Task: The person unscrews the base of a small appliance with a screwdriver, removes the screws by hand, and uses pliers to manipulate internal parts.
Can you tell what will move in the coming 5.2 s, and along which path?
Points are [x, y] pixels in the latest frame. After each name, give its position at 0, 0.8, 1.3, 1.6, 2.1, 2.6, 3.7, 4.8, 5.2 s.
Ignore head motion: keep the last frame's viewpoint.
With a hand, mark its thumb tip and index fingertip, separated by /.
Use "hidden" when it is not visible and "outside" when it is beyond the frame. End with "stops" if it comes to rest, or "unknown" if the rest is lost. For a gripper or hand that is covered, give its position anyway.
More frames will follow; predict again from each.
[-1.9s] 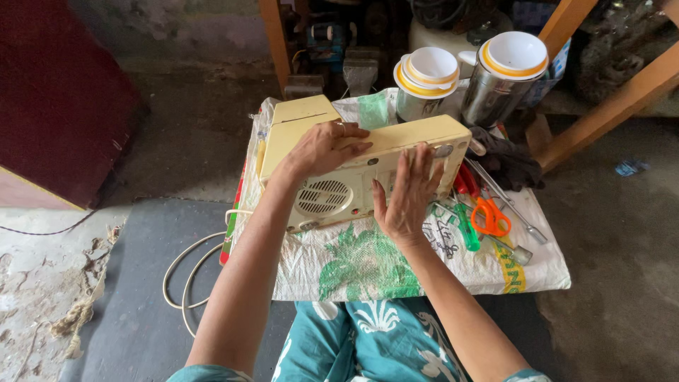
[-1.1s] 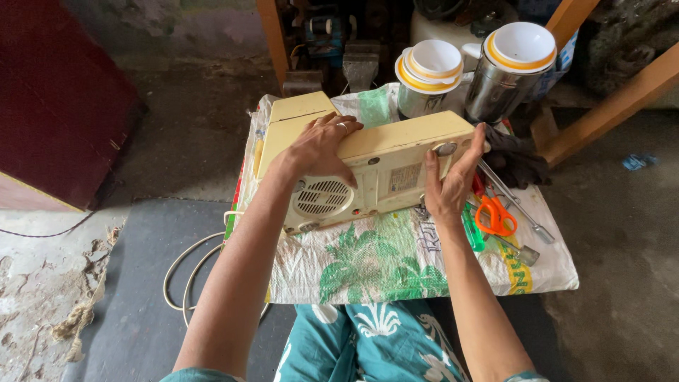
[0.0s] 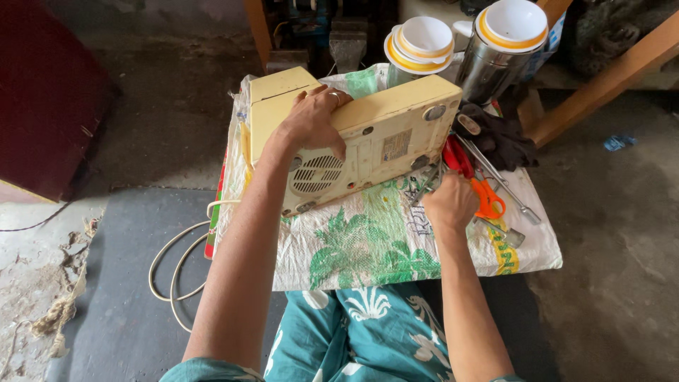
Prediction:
green-handled screwdriver: [437, 180] [387, 202] [388, 180] [376, 169] [383, 200] [387, 220] [416, 170] [387, 192] [385, 180]
metal screwdriver shaft: hidden [393, 138] [365, 116] [353, 106] [358, 145] hidden hidden hidden hidden
left hand: [339, 158]/[349, 104] [392, 144]/[378, 128] [359, 108]/[388, 107] [356, 106]/[372, 122] [348, 126]/[368, 135] [358, 137]/[369, 173] [379, 194]/[381, 189] [383, 204]/[379, 210] [392, 200]/[379, 202]
right hand: [433, 193]/[442, 188] [387, 174]/[387, 161] [404, 169]/[378, 186] [382, 176]/[372, 191] [385, 194]/[371, 210] [399, 206]/[384, 234] [412, 151]/[421, 151] [392, 146]/[408, 169] [384, 137]/[392, 156]

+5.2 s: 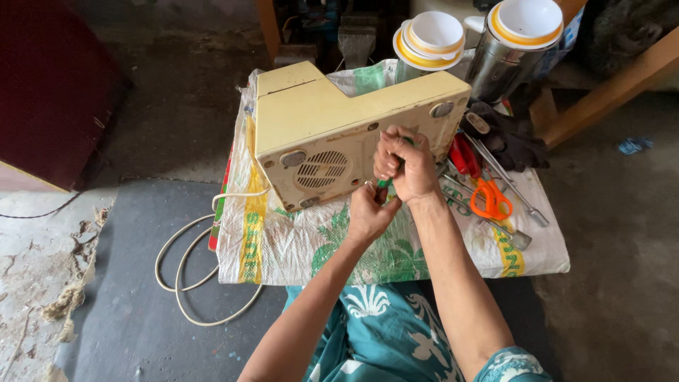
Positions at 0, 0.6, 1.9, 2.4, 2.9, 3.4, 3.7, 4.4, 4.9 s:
green-handled screwdriver: [388, 176] [389, 145] [367, 149] [375, 122] [370, 121] [374, 123] [374, 123] [360, 106] [376, 114]
metal screwdriver shaft: hidden hidden hidden hidden hidden hidden hidden [369, 167] [384, 152]
left hand: [395, 197]/[382, 199] [383, 176]/[378, 163] [383, 146]/[373, 121] [385, 48]/[383, 83] [375, 36]/[367, 74] [370, 36]/[366, 75] [370, 35]/[365, 78] [367, 43]/[366, 76] [375, 23]/[371, 82]
right hand: [388, 131]/[396, 151] [384, 123]/[378, 145] [390, 179]/[368, 195] [372, 140]/[359, 159] [370, 137]/[362, 152] [371, 134]/[367, 150] [373, 139]/[370, 153] [371, 136]/[358, 146] [374, 137]/[369, 144]

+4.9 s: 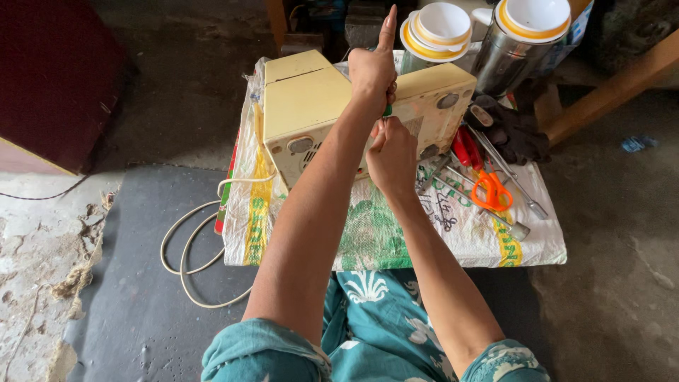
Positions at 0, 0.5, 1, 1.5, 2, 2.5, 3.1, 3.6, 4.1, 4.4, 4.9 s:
green-handled screwdriver: [387, 107] [369, 79] [351, 51] [365, 79] [361, 77] [358, 76] [363, 67] [365, 76] [362, 75] [366, 76] [363, 87]
metal screwdriver shaft: [394, 145] [410, 130] [428, 114] [443, 75] [432, 102] [408, 123] [403, 115] [391, 119] [385, 118] [389, 121] [384, 128]
left hand: [390, 16]/[383, 75] outside/[334, 34] [338, 15]/[350, 29] [349, 51]/[360, 50] [344, 54]/[351, 47] [343, 54]/[348, 47] [359, 44]/[359, 48] [364, 48]/[359, 49] [363, 49]/[358, 47] [367, 51]/[363, 44] [343, 37]/[354, 62]
right hand: [384, 130]/[379, 137] [391, 134]/[388, 150] [425, 126]/[409, 137] [428, 79]/[425, 73] [412, 97]/[416, 91] [396, 120]/[397, 109] [378, 92]/[376, 83] [401, 127]/[401, 136] [391, 133]/[393, 138] [390, 130]/[390, 142] [389, 137]/[386, 145]

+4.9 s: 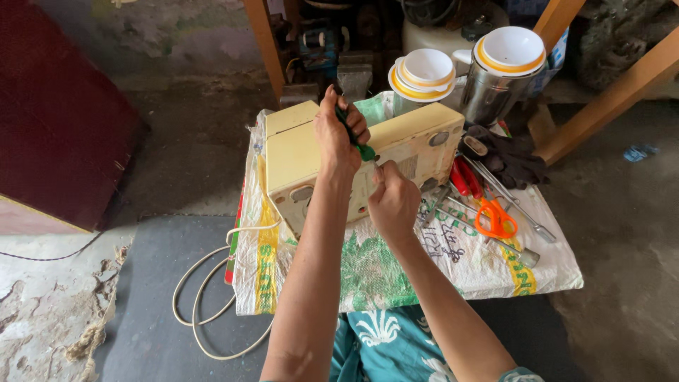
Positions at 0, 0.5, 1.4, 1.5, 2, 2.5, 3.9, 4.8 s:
green-handled screwdriver: [352, 129] [352, 133] [469, 185] [467, 190] [456, 203] [445, 219] [446, 217] [442, 227]
metal screwdriver shaft: [376, 164] [369, 171] [406, 165] [405, 167] [399, 172] [393, 177] stops
left hand: [330, 88]/[342, 109] [339, 90]/[346, 109] [383, 180]/[370, 123] [386, 178]/[365, 123] [384, 171]/[364, 126] [384, 181]/[362, 125] [383, 172]/[364, 127] [385, 171]/[363, 125]
right hand: [381, 172]/[379, 179] [370, 172]/[367, 191] [441, 177]/[457, 172] [438, 179]/[456, 175] [423, 187]/[446, 188] [415, 199]/[440, 206] [420, 196]/[441, 205] [415, 207]/[425, 202]

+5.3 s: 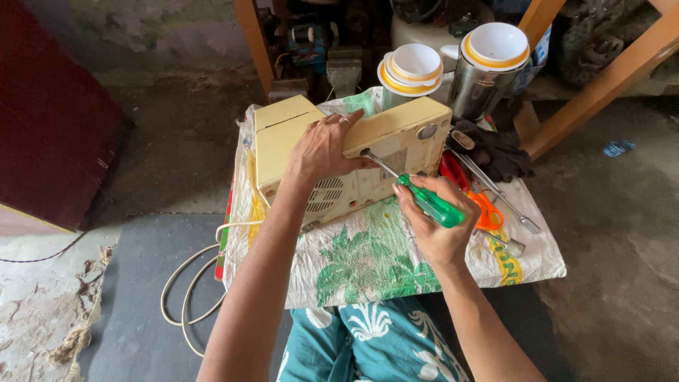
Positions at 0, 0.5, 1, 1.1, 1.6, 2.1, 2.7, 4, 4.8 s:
green-handled screwdriver: [432, 202] [429, 200] [424, 183] [423, 183] [410, 183] [412, 177] [423, 201] [418, 196] [414, 194]
left hand: [374, 167]/[359, 112] [374, 157]/[374, 151] [368, 168]/[379, 114] [365, 176]/[379, 102] [377, 165]/[379, 113] [375, 165]/[376, 115] stops
right hand: [401, 186]/[410, 176] [395, 187]/[410, 178] [410, 182]/[433, 180] [408, 181]/[433, 179] [397, 188]/[416, 182] [415, 191]/[418, 187] [415, 202]/[428, 195] [408, 201]/[424, 188] [395, 202]/[423, 176]

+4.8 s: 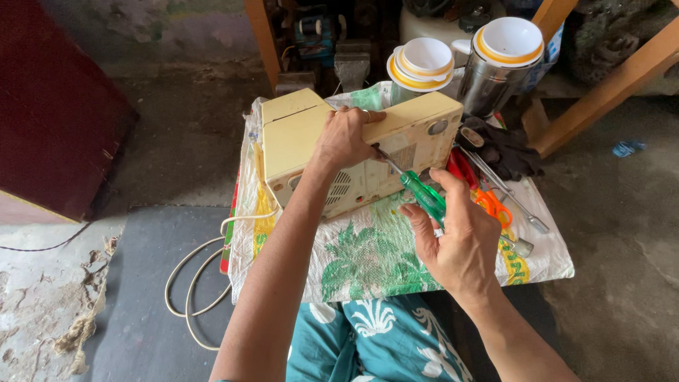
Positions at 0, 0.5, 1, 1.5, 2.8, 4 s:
right hand: [404, 203]/[434, 177] [414, 201]/[427, 184] [422, 204]/[425, 184] [422, 199]/[429, 186] [424, 185]/[436, 176] [417, 183]/[434, 168]

